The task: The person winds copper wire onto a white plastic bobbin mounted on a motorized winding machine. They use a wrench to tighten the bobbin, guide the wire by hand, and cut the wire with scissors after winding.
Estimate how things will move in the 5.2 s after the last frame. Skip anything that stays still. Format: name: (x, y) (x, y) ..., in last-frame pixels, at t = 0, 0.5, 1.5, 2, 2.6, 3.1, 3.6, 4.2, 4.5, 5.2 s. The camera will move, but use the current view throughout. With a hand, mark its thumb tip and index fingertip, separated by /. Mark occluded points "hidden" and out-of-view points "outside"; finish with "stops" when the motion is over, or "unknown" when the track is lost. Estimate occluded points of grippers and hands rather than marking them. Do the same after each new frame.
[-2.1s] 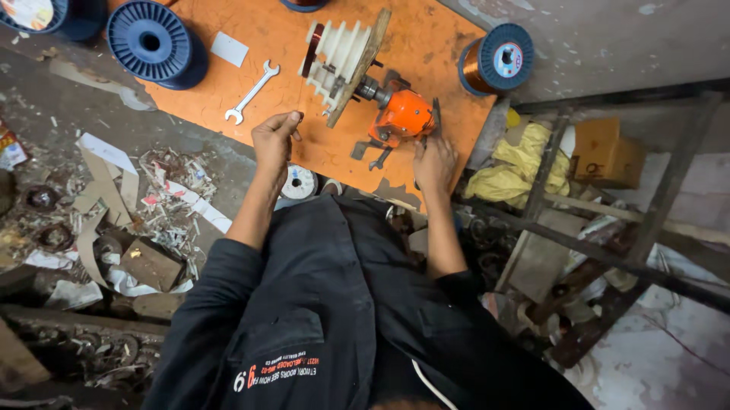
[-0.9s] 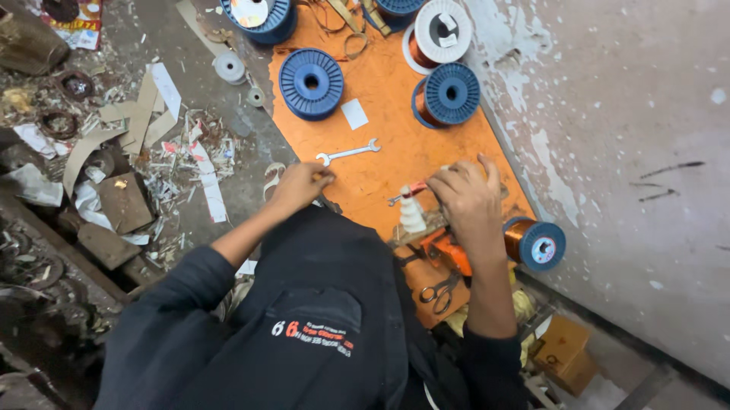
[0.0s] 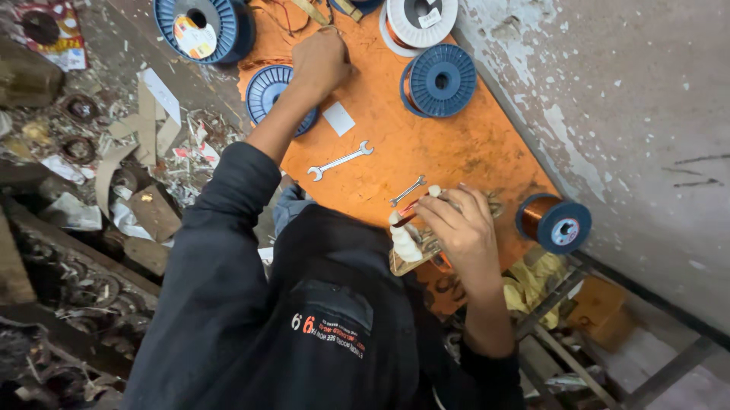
white stepped plastic bobbin: (422, 230) (424, 233) (411, 274) (424, 269) (436, 266) (421, 286) (426, 284) (431, 295) (438, 290) (439, 273)
short tie wire piece: (346, 59) (350, 30) (343, 103) (375, 148) (442, 242) (420, 239) (423, 235) (424, 255) (418, 259) (416, 246)
left hand: (347, 67)/(338, 58) (348, 44)/(341, 34) (341, 99)/(344, 101) (360, 123)/(366, 121) (419, 229)/(416, 220) (414, 249)/(415, 238) (410, 254)/(428, 248) (412, 251)/(414, 246) (415, 249)/(418, 243) (411, 242)/(413, 237)
right hand: (429, 221)/(419, 204) (425, 221)/(417, 206) (414, 255)/(407, 245) (379, 181)/(382, 169) (462, 273)/(469, 263) (441, 243)/(436, 233) (434, 220)/(439, 213) (442, 283)/(436, 270) (425, 293)/(422, 276) (405, 288)/(416, 262)

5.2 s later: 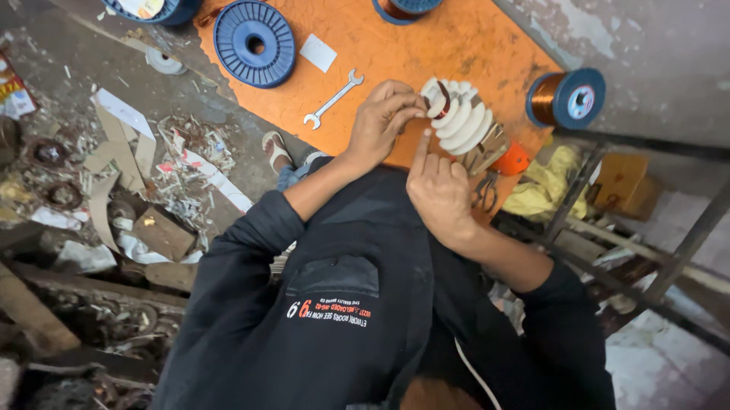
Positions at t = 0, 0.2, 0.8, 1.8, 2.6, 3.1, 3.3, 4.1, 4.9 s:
white stepped plastic bobbin: (459, 117) (466, 112) (442, 107) (452, 85) (445, 77) (429, 94) (433, 91) (442, 95) (442, 95)
metal scissors: (487, 189) (487, 189) (487, 189) (487, 189) (487, 189) (473, 161) (476, 160) (488, 202) (438, 168)
short tie wire piece: (427, 114) (431, 106) (435, 92) (429, 77) (436, 61) (421, 74) (429, 72) (425, 82) (422, 75)
left hand: (420, 113)/(420, 106) (426, 102)/(426, 97) (435, 70)/(435, 67) (423, 78)/(442, 67) (426, 62)/(431, 47) (427, 88)/(416, 56) (425, 79)/(424, 61) (410, 76)/(429, 60) (406, 82)/(426, 65)
right hand: (428, 162)/(431, 129) (429, 162)/(433, 125) (446, 118)/(445, 103) (417, 104)/(413, 82) (433, 80)/(438, 62) (461, 174)/(485, 157) (465, 175)/(488, 159) (475, 210)/(490, 179) (450, 189)/(436, 160)

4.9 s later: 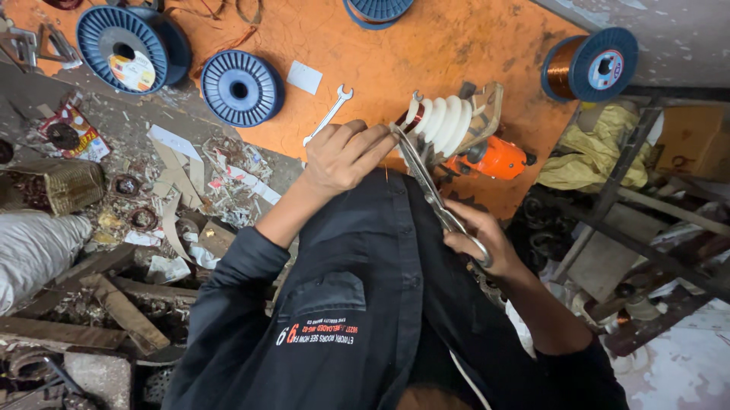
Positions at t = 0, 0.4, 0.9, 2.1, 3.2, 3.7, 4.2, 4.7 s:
white stepped plastic bobbin: (445, 125) (445, 125) (445, 125) (429, 131) (440, 99) (436, 125) (445, 97) (416, 150)
metal scissors: (438, 203) (491, 231) (540, 167) hidden (511, 213) stops
orange winder crank handle: hidden hidden hidden (460, 272) (523, 203) (482, 300) (466, 253) (458, 351)
short tie wire piece: (391, 137) (374, 160) hidden hidden hidden hidden hidden hidden
left hand: (377, 144)/(392, 129) (375, 159)/(371, 149) outside (382, 190)/(382, 182) (372, 180)/(373, 174) (370, 177)/(373, 174) (370, 180)/(373, 177) (375, 183)/(378, 177)
right hand: (442, 239)/(432, 200) (498, 265)/(492, 225) (524, 187)/(549, 166) (478, 175)/(495, 168) (597, 84)/(577, 102) (571, 178)/(565, 196) (506, 166)/(502, 176) (595, 176)/(570, 185)

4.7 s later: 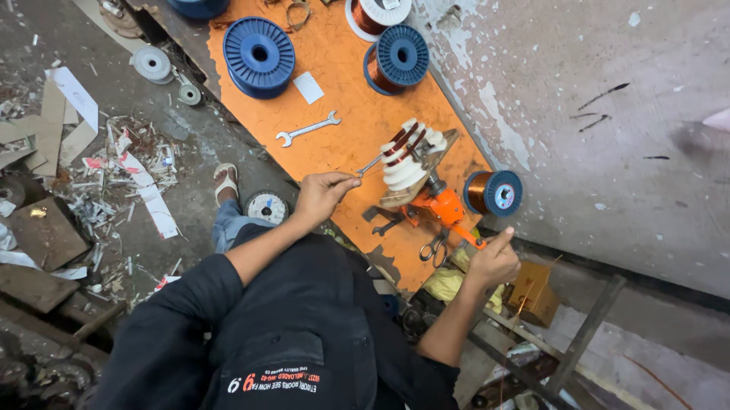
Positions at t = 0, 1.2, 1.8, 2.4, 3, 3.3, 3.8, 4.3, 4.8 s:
white stepped plastic bobbin: (411, 156) (439, 136) (455, 127) (441, 123) (472, 133) (443, 132) (454, 125) (452, 123) (446, 126)
orange winder crank handle: (470, 238) (603, 195) stops
thin copper winding wire: (360, 179) (294, 206) (276, 220) (336, 186) (288, 216) (332, 181) (359, 177) (370, 180) (358, 183)
left hand: (352, 183)/(353, 182) (249, 195)/(252, 188) (280, 203)/(288, 183) (159, 203)/(176, 194) (273, 229)/(280, 241) (250, 189)/(243, 185) (263, 222)/(267, 219) (265, 223)/(267, 221) (262, 216)/(258, 214)
right hand: (509, 228)/(487, 240) (305, 216)/(296, 214) (290, 226)/(277, 228) (369, 188)/(352, 182) (294, 237)/(283, 199) (354, 190)/(336, 186) (371, 194)/(352, 184) (388, 188)/(369, 178) (371, 192)/(354, 187)

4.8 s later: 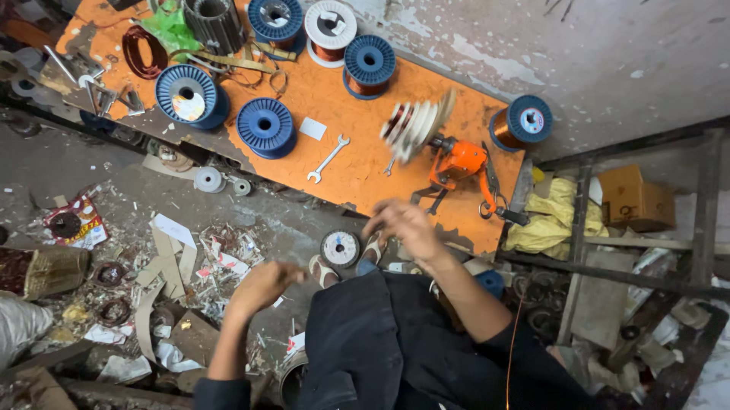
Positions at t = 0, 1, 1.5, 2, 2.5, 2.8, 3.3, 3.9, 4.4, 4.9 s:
white stepped plastic bobbin: (414, 128) (415, 124) (416, 128) (418, 139) (433, 126) (434, 134) (421, 139) (429, 131) (416, 148) (420, 142)
orange winder crank handle: (489, 197) (489, 197) (489, 197) (489, 197) (481, 185) (471, 208) (490, 211) (492, 181) (495, 207) (458, 208)
thin copper winding wire: (374, 210) (373, 213) (330, 283) (391, 176) (386, 198) (391, 194) (387, 188) stops
left hand: (310, 274)/(308, 273) (290, 280)/(305, 247) (377, 131)/(396, 134) (385, 176)/(393, 177) (382, 198)/(384, 198) (387, 195)/(390, 195) (384, 192)/(387, 189) stops
right hand: (385, 214)/(369, 216) (384, 216)/(367, 218) (342, 295)/(331, 294) (395, 253)/(406, 245) (474, 183)/(488, 172) (469, 204)/(483, 192) (532, 179)/(531, 204) (496, 145)/(496, 157) (551, 169)/(541, 195) (481, 181)/(483, 189)

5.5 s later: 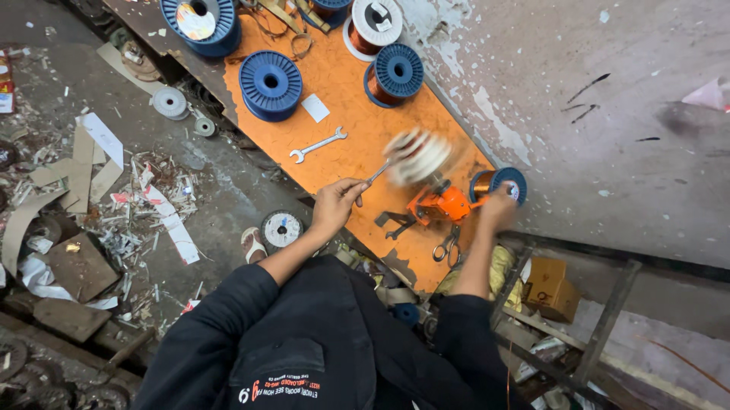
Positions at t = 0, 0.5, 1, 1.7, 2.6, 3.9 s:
orange winder crank handle: (479, 203) (464, 239) (439, 231) (452, 220) (443, 226) (450, 243)
right hand: (506, 178)/(495, 197) (500, 234)/(480, 250) (445, 224)/(435, 230) (442, 195)/(451, 198) (444, 209)/(445, 214) (469, 244)/(454, 262)

